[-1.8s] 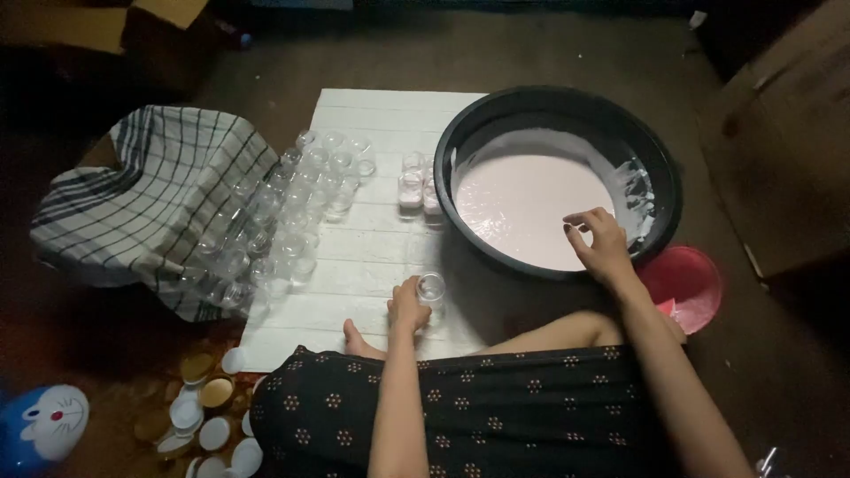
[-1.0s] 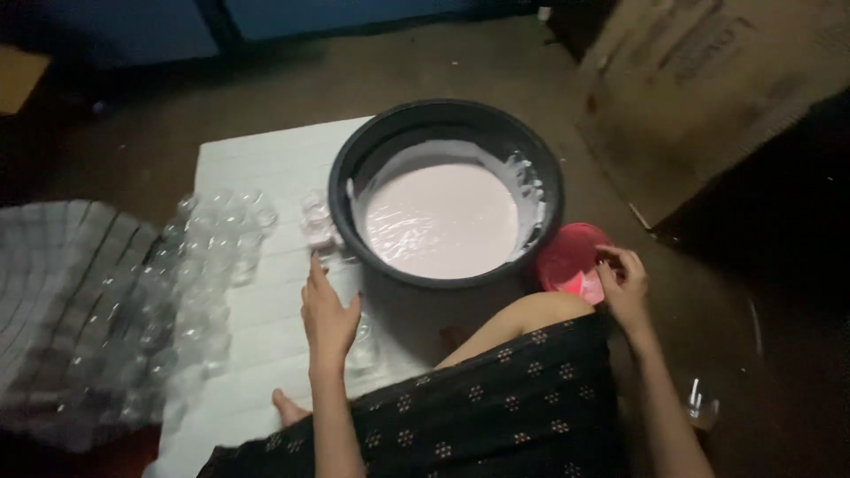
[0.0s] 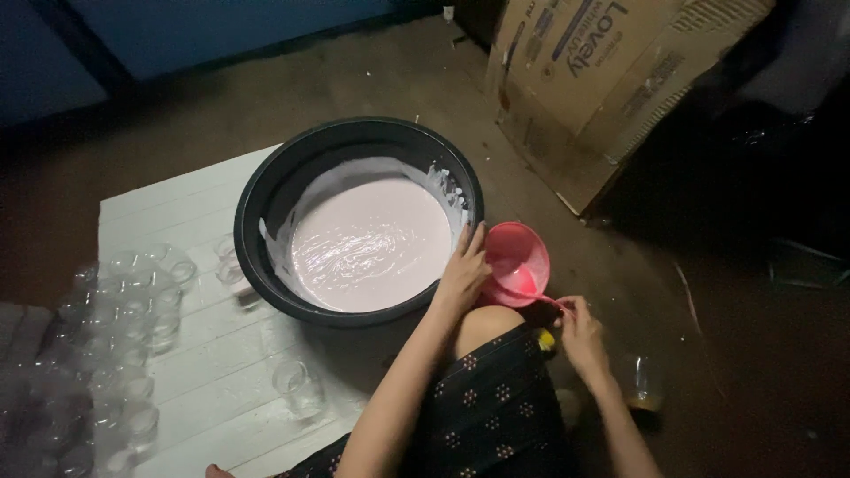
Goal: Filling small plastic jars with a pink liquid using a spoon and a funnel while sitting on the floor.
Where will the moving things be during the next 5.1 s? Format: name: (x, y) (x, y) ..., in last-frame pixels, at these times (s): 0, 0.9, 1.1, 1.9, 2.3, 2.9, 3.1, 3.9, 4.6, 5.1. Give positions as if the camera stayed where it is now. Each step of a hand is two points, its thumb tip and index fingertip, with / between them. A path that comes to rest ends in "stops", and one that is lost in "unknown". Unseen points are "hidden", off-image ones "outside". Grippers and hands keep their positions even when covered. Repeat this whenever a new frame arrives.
pink plastic funnel: (513, 263) (535, 223) (478, 230) (445, 258) (443, 260) (437, 261) stops
pink plastic spoon: (529, 291) (553, 236) (488, 240) (555, 194) (604, 204) (537, 190) (597, 201) (592, 217) (553, 228) (563, 222)
left hand: (486, 269)/(494, 253) (491, 271)/(490, 255) (451, 284)/(449, 274) (434, 301)/(423, 294) (429, 303)/(420, 296) stops
right hand: (568, 317)/(558, 304) (620, 280)/(612, 254) (552, 262)/(545, 253) (602, 214)/(596, 206) (600, 196)/(620, 208) (556, 208)/(561, 208) (604, 212)/(610, 212) (584, 207)/(611, 222) (568, 228)/(585, 235) (561, 217)/(580, 231)

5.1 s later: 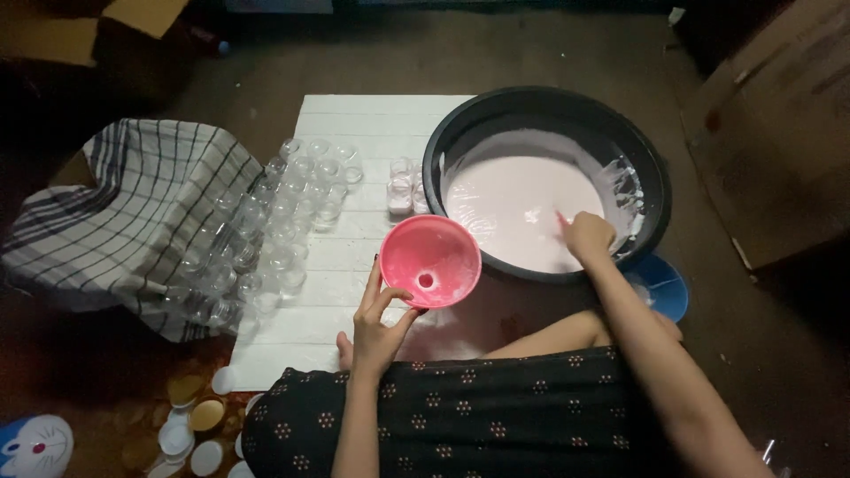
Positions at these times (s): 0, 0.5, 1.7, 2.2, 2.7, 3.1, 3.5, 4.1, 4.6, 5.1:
pink plastic spoon: (562, 222) (588, 221) (550, 215) (510, 216) (520, 197) (539, 165) (536, 183) (523, 192) (463, 250) (454, 262)
right hand: (560, 217)/(579, 231) (600, 221)/(610, 226) (557, 215)/(572, 228) (535, 221)/(537, 232) (546, 210)/(547, 222) (570, 188)/(575, 205) (565, 195)/(564, 211) (556, 204)/(553, 219) (506, 264)/(507, 276) (487, 288)/(494, 287)

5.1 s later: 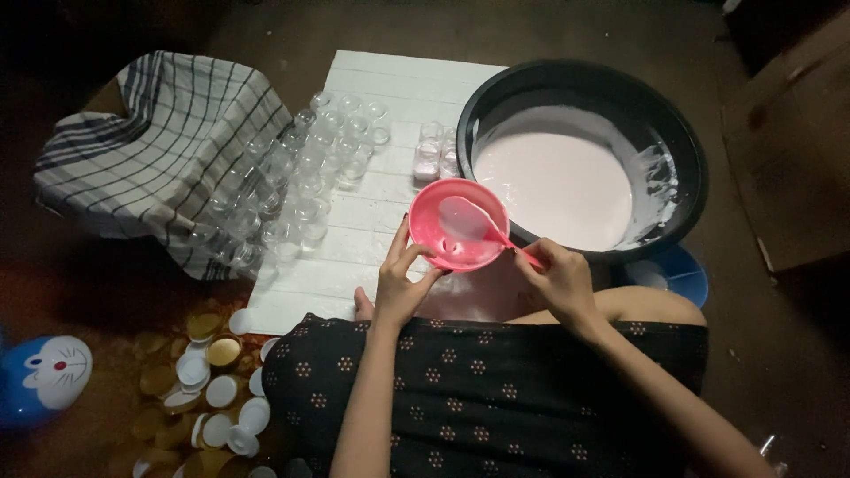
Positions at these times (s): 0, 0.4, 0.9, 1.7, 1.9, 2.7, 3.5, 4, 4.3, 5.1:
pink plastic spoon: (487, 230) (492, 214) (495, 215) (479, 238) (480, 241) (478, 245) (475, 234) (481, 216) (478, 228) (480, 217)
right hand: (518, 259)/(525, 260) (524, 246)/(534, 245) (528, 245)/(535, 243) (515, 269)/(525, 263) (516, 270)/(525, 265) (513, 275)/(522, 268) (513, 249)/(519, 248) (519, 246)/(524, 239) (516, 256)/(518, 244) (518, 245)/(518, 239)

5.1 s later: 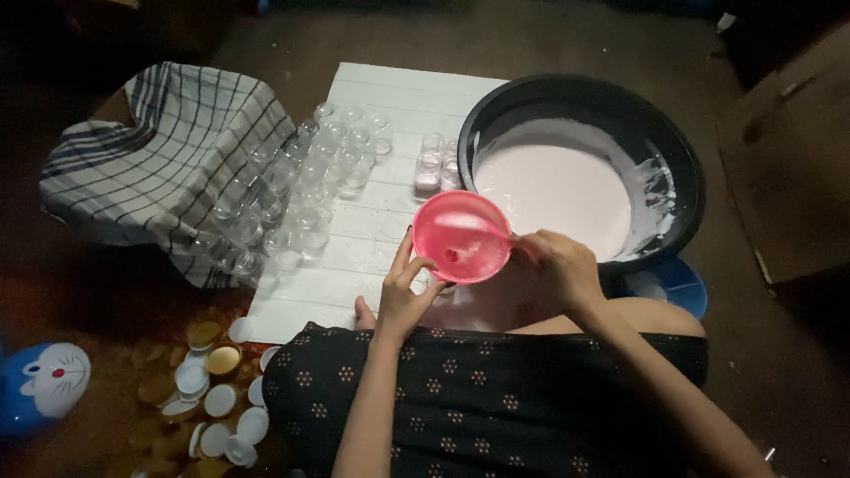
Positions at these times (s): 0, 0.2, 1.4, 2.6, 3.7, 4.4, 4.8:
pink plastic spoon: (482, 227) (482, 238) (480, 250) (481, 238) (482, 252) (490, 234) (491, 231)
right hand: (519, 255)/(520, 250) (522, 267)/(524, 258) (527, 264)/(518, 252) (525, 258)/(516, 246) (527, 273)/(516, 257) stops

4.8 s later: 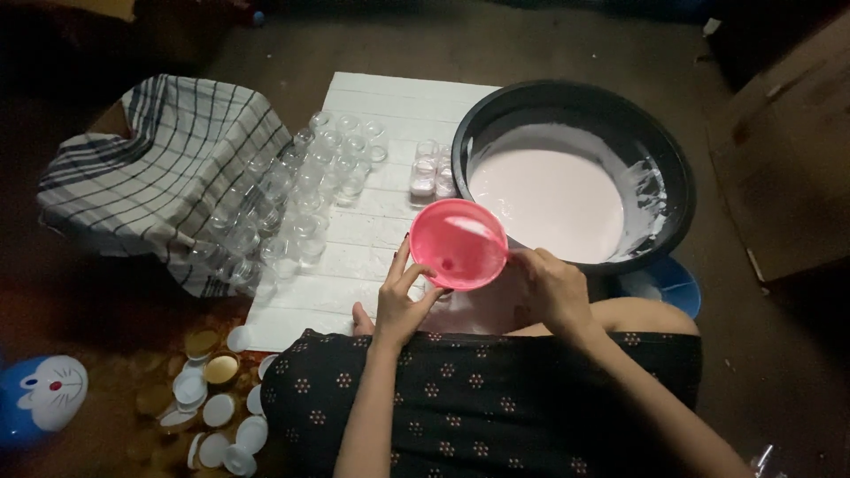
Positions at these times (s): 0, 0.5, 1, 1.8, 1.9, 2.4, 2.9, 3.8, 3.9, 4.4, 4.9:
pink plastic spoon: (485, 234) (480, 251) (477, 256) (477, 251) (481, 228) (482, 230) (474, 255) (489, 224) (489, 232) (477, 257) (482, 254)
right hand: (520, 278)/(516, 265) (522, 293)/(511, 265) (516, 282)/(509, 267) (521, 274)/(508, 253) (520, 262)/(509, 241) (524, 260)/(515, 246) (521, 279)/(508, 262) (523, 258)/(518, 248) (522, 270)/(524, 255) (524, 274)/(518, 265) (523, 242)/(518, 243)

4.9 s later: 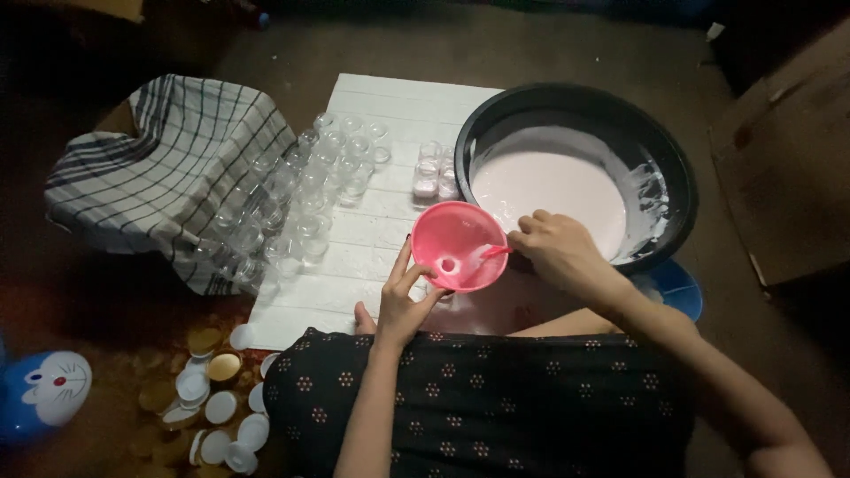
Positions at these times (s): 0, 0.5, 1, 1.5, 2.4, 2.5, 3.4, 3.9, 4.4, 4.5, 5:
pink plastic spoon: (485, 255) (485, 256) (482, 255) (474, 254) (464, 252) (465, 253) (481, 237) (484, 236) (484, 241) (478, 258) (479, 261)
right hand: (526, 244)/(521, 244) (521, 250)/(526, 248) (519, 264)/(523, 254) (505, 274)/(513, 273) (500, 256)/(510, 265) (497, 255)/(507, 266) (520, 241)/(525, 252) (531, 239)/(535, 257) (527, 240)/(531, 257) (518, 252)/(528, 266) (518, 250)/(528, 266)

